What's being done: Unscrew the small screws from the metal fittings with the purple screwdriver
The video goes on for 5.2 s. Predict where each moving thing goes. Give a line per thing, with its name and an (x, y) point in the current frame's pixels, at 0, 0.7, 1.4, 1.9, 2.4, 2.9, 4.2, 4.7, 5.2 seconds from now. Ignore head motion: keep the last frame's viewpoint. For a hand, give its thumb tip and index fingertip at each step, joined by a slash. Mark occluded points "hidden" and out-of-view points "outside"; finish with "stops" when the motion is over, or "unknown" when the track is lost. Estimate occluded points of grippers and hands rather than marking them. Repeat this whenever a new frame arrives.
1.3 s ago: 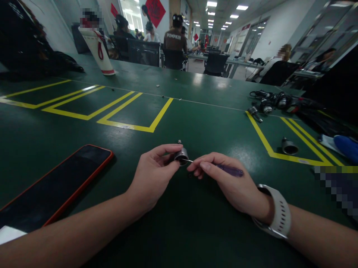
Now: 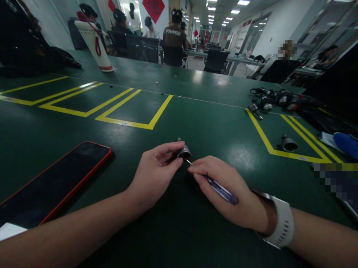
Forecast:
purple screwdriver: (212, 182) (219, 157) (220, 167) (219, 177) (218, 182) (217, 184) (216, 184) (218, 187) (219, 186)
right hand: (199, 180)/(188, 179) (208, 154)/(203, 157) (205, 164)/(195, 165) (204, 173)/(192, 172) (204, 182)/(190, 177) (203, 181)/(192, 180) (202, 181)/(190, 174) stops

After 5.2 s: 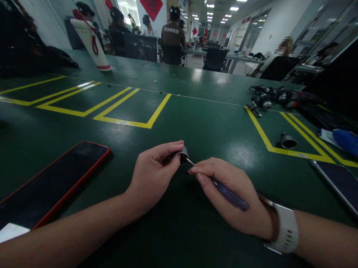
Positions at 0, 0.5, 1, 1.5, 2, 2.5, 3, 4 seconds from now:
cylindrical metal fitting: (182, 155) (182, 154) (183, 154) (177, 150) (180, 151) (180, 152) (180, 156) (184, 167)
purple screwdriver: (216, 184) (216, 182) (216, 184) (234, 180) (232, 176) (226, 157) (234, 178) (227, 218)
small black screw: (188, 171) (188, 171) (188, 171) (188, 171) (194, 174) (196, 174) hidden hidden
left hand: (181, 156)/(186, 146) (182, 159)/(187, 147) (181, 159)/(187, 149) (178, 155)/(180, 139) (180, 157)/(183, 141) (180, 157)/(184, 141) (182, 162)/(183, 144) (183, 171)/(191, 160)
right hand: (201, 180)/(187, 175) (201, 180)/(187, 179) (200, 180)/(186, 178) (216, 162)/(212, 184) (209, 158)/(212, 184) (212, 142)/(213, 162) (220, 163)/(212, 179) (208, 202)/(198, 211)

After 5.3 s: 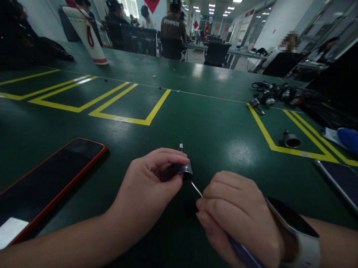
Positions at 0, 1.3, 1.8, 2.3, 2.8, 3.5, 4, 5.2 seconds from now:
cylindrical metal fitting: (185, 170) (194, 219) (194, 214) (196, 195) (200, 145) (192, 202) (193, 209) (185, 192)
purple screwdriver: (225, 232) hidden hidden (275, 254) (288, 150) (293, 222) (280, 225) outside
left hand: (185, 177)/(193, 166) (202, 223)/(207, 204) (201, 215)/(205, 198) (205, 198)/(203, 179) (210, 156)/(203, 132) (199, 214)/(208, 188) (194, 220)/(212, 201) (193, 201)/(193, 175)

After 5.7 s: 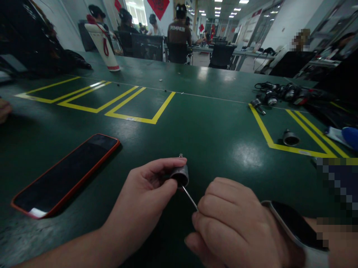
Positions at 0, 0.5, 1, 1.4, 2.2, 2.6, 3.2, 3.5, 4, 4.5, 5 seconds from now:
cylindrical metal fitting: (180, 175) (180, 175) (181, 176) (180, 176) (181, 177) (180, 176) (180, 175) (180, 175) (179, 175) (181, 174) (182, 150)
purple screwdriver: (213, 232) (212, 230) (213, 230) (213, 230) (213, 231) (214, 227) (211, 225) (211, 225) (211, 224) (211, 222) (224, 176)
left hand: (185, 176)/(189, 164) (186, 175)/(190, 162) (186, 174)/(190, 164) (186, 174)/(190, 162) (187, 176)/(191, 164) (186, 177)/(190, 165) (185, 177)/(189, 164) (184, 176)/(188, 163) (184, 175)/(188, 162) (183, 178)/(188, 161) (188, 157)/(189, 137)
right hand: (185, 226)/(198, 232) (186, 229)/(196, 231) (189, 224)/(195, 230) (189, 220)/(199, 233) (189, 221)/(197, 233) (194, 213)/(199, 230) (189, 212)/(198, 226) (192, 211)/(198, 225) (191, 211)/(198, 226) (191, 215)/(197, 224) (207, 167)/(205, 177)

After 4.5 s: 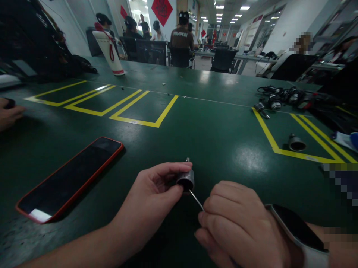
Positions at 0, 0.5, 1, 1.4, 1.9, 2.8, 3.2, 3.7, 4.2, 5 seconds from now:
cylindrical metal fitting: (186, 179) (187, 154) (208, 121) (210, 122) (210, 126) stops
purple screwdriver: (218, 232) (231, 184) (248, 129) (242, 132) (234, 136) (235, 135) (237, 133) (236, 134) (232, 139) (231, 138)
left hand: (188, 184)/(193, 166) (193, 162)/(194, 142) (218, 129)/(214, 118) (218, 130)/(216, 118) (214, 134)/(217, 122) (214, 134)/(215, 123) (217, 133)/(216, 122) (216, 134)/(217, 122) (214, 134)/(217, 123) (212, 132)/(216, 123)
right hand: (198, 224)/(204, 234) (214, 173)/(211, 184) (237, 125)/(233, 124) (232, 129)/(223, 129) (223, 132)/(215, 130) (224, 131)/(219, 129) (226, 128)/(224, 125) (226, 129)/(222, 126) (224, 136)/(217, 134) (222, 136)/(217, 133)

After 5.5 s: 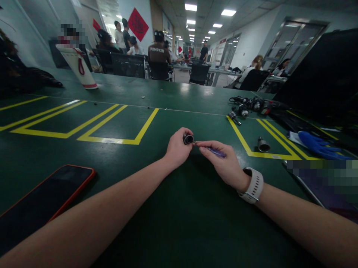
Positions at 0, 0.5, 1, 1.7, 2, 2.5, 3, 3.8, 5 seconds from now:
cylindrical metal fitting: (188, 138) (188, 141) (186, 138) (186, 138) (188, 139) (187, 139) (188, 140) (188, 142) (194, 148)
purple screwdriver: (210, 149) (208, 153) (209, 152) (209, 152) (209, 152) (210, 151) (212, 148) (212, 147) (218, 152)
left hand: (191, 144)/(193, 136) (194, 149)/(195, 141) (197, 141)/(191, 141) (192, 143)/(190, 141) (192, 143)/(190, 142) (193, 144)/(191, 142) (194, 144)/(192, 143) (195, 144)/(192, 144) (197, 151)/(199, 149)
right hand: (201, 149)/(196, 145) (199, 153)/(194, 149) (201, 152)/(195, 150) (201, 152)/(195, 149) (201, 152)/(195, 149) (201, 151)/(196, 148) (203, 148)/(199, 143) (204, 145)/(201, 143) (207, 144)/(205, 157)

